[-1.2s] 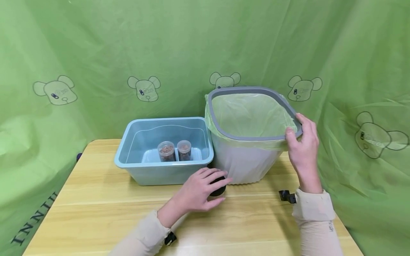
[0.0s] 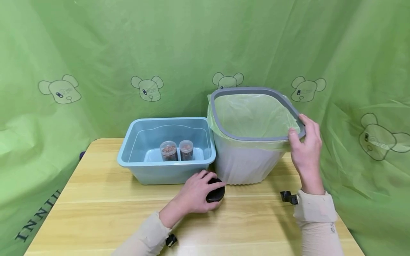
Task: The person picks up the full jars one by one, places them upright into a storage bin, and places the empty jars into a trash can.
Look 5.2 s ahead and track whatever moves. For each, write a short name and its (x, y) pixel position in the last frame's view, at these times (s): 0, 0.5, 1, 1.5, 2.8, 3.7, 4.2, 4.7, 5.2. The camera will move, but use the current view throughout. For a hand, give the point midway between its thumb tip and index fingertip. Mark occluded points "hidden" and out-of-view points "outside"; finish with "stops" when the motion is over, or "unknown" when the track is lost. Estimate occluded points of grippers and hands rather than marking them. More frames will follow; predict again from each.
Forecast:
empty clear jar with black lid: (215, 191) (215, 191) (216, 193) (216, 184) (218, 122) (247, 110) (247, 121) (245, 125) hidden
left hand: (233, 191) (232, 190) (234, 187) (234, 177) (218, 116) (253, 107) (256, 116) stops

